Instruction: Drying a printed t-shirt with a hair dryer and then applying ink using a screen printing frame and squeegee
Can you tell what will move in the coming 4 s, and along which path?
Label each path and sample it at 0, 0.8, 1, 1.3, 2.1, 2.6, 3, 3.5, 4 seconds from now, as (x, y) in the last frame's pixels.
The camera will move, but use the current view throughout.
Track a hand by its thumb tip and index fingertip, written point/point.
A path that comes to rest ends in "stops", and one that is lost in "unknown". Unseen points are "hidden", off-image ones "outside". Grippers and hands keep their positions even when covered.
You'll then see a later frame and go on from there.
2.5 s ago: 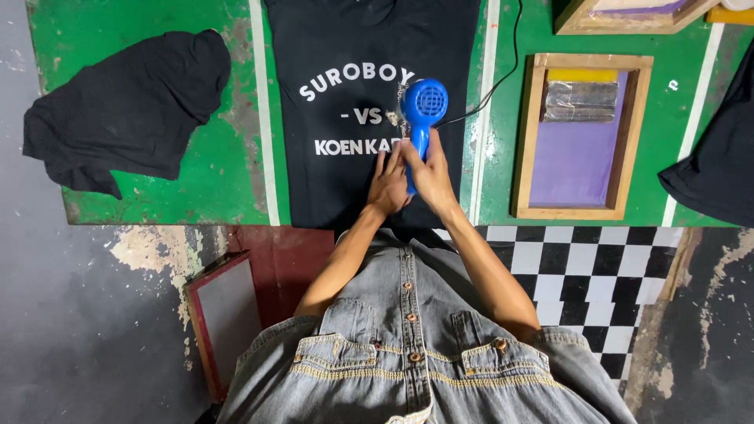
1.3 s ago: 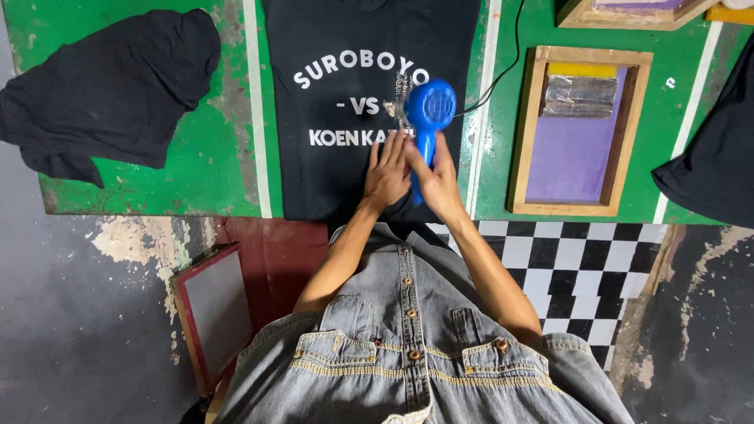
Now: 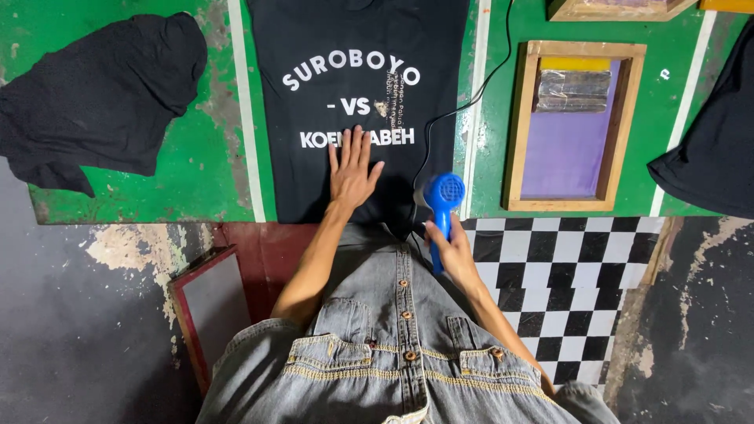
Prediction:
blue hair dryer: (443, 207) (415, 172) (434, 212) (415, 179) (420, 186) (381, 119) (427, 172) (346, 121) (421, 186)
left hand: (383, 164)/(369, 134) (405, 171)/(402, 155) (392, 167)/(382, 136) (405, 178)/(408, 148) (377, 148)/(364, 117) (386, 147)/(379, 128) (364, 136)/(351, 106) (374, 159)/(373, 133) (344, 144)/(327, 115)
right hand: (426, 221)/(428, 219) (396, 191)/(400, 186) (415, 227)/(418, 225) (395, 197)/(402, 191) (403, 199)/(406, 198) (360, 134)/(367, 132) (407, 185)/(412, 180) (327, 142)/(341, 132) (402, 199)/(408, 197)

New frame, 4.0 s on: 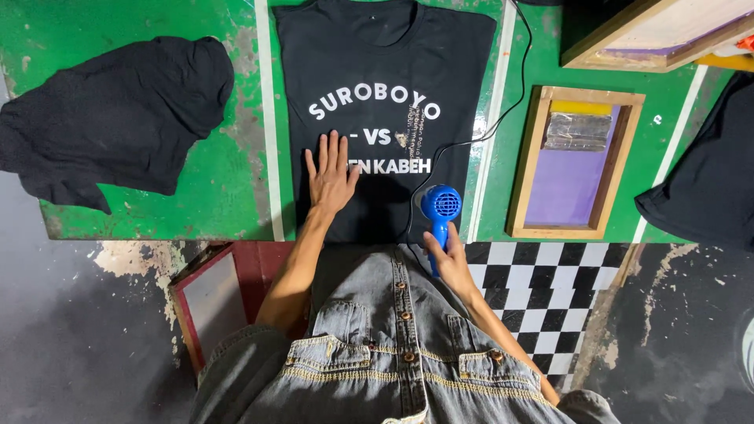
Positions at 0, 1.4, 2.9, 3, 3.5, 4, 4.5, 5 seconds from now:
blue hair dryer: (439, 218) (378, 134) (456, 163) (453, 196) (467, 119) (454, 185) (455, 140) (447, 160)
left hand: (360, 166)/(345, 138) (388, 187)/(383, 165) (422, 141)/(420, 103) (417, 129)/(410, 96) (442, 153)/(447, 127) (417, 129)/(410, 99) (430, 144)/(427, 106) (404, 121)/(390, 87)
right hand: (422, 231)/(426, 227) (358, 157)/(364, 151) (439, 173)/(441, 174) (437, 207)/(439, 208) (442, 133)/(449, 126) (436, 199)/(437, 194) (434, 159)/(438, 147) (430, 177)/(432, 167)

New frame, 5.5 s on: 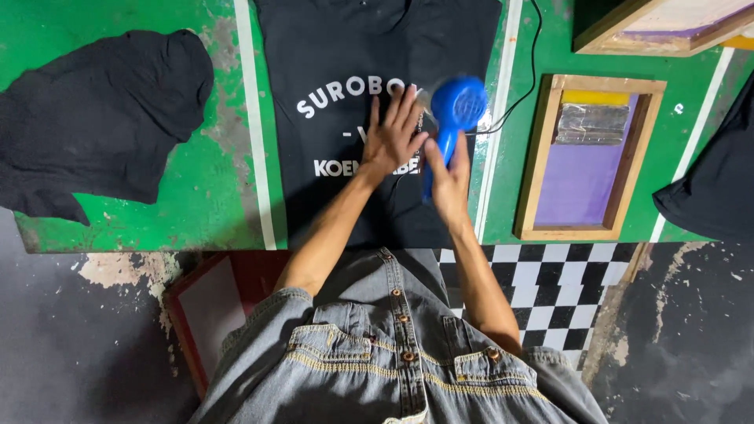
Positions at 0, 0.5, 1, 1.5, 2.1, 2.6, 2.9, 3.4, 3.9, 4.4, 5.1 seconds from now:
blue hair dryer: (451, 124) (443, 167) (428, 129) (422, 172) (410, 114) (420, 197) (421, 192) (398, 114) (408, 199) (374, 108) (392, 161)
left hand: (426, 132)/(421, 96) (387, 129)/(378, 91) (411, 132)/(408, 97) (375, 116)/(361, 81) (400, 134)/(396, 101) (361, 120)/(341, 87) (368, 121)/(349, 89) (385, 129)/(377, 94) (354, 122)/(329, 92) (393, 153)/(374, 107) (373, 137)/(358, 107)
right hand: (427, 145)/(433, 136) (429, 183)/(430, 181) (410, 149)/(415, 142) (405, 188)/(410, 185) (393, 140)/(397, 130) (407, 210)/(408, 205) (406, 205)/(408, 199) (381, 143)/(385, 129) (394, 212)/(395, 206) (360, 135)/(363, 126) (378, 178)/(381, 176)

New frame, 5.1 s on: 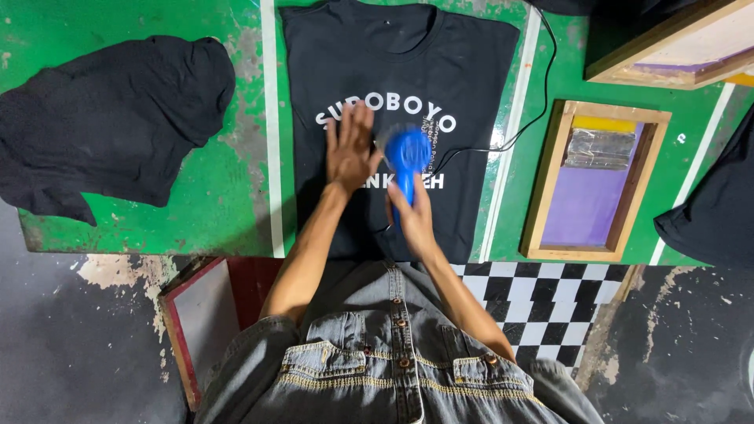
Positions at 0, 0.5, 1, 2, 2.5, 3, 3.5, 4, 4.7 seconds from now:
blue hair dryer: (405, 168) (394, 120) (403, 178) (400, 200) (353, 104) (415, 226) (342, 106) (395, 228) (342, 135)
left hand: (383, 143)/(370, 114) (378, 152)/(374, 110) (381, 141)/(362, 106) (361, 143)/(340, 110) (372, 159)/(362, 128) (349, 147)/(329, 114) (367, 157)/(348, 122) (337, 150)/(316, 118) (351, 170)/(344, 138)
right hand: (391, 184)/(393, 182) (377, 143)/(381, 137) (388, 194)/(395, 187) (384, 214)/(391, 212) (338, 131)/(342, 126) (398, 242)/(402, 243) (324, 137)/(338, 110) (382, 245)/(384, 241) (328, 158)/(332, 153)

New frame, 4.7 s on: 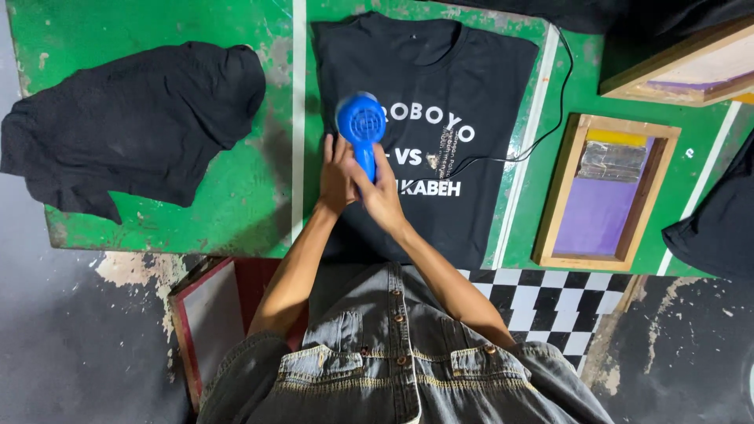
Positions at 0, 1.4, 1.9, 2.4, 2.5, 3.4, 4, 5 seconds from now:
blue hair dryer: (362, 137) (416, 217) (407, 95) (449, 204) (451, 210) (453, 203) (474, 111) (486, 115)
left hand: (364, 170)/(358, 138) (369, 133)/(349, 99) (396, 156)/(395, 128) (392, 136)/(377, 100) (398, 139)/(384, 102) (411, 133)/(402, 95) (433, 162)/(438, 135) (442, 164)/(448, 133)
right hand: (348, 159)/(352, 154) (402, 229)/(405, 227) (390, 126)/(396, 104) (434, 214)/(436, 213) (436, 222)/(438, 220) (439, 214)/(440, 213) (449, 129)/(455, 124) (466, 132)/(469, 128)

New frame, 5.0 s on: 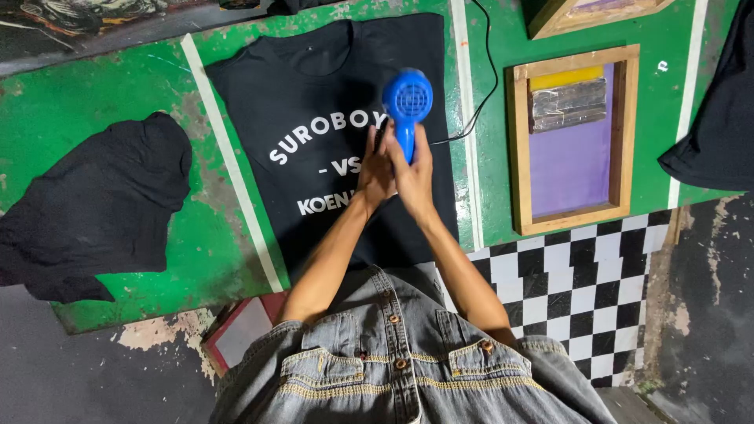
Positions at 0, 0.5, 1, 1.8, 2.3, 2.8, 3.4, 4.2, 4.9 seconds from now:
blue hair dryer: (405, 115) (420, 184) (411, 139) (418, 193) (388, 131) (413, 216) (391, 124) (377, 133) (403, 221)
left hand: (405, 165)/(403, 133) (388, 147)/(375, 113) (404, 163)/(406, 132) (386, 153)/(371, 122) (394, 167)/(396, 143) (368, 153)/(351, 123) (389, 161)/(386, 127) (379, 159)/(377, 137) (351, 151)/(330, 122)
right hand: (389, 138)/(393, 132) (405, 199)/(407, 197) (395, 162)/(397, 159) (402, 209)/(405, 207) (372, 154)/(377, 144) (400, 230)/(402, 229) (376, 146)/(379, 143) (360, 157)/(365, 152) (390, 235)/(392, 234)

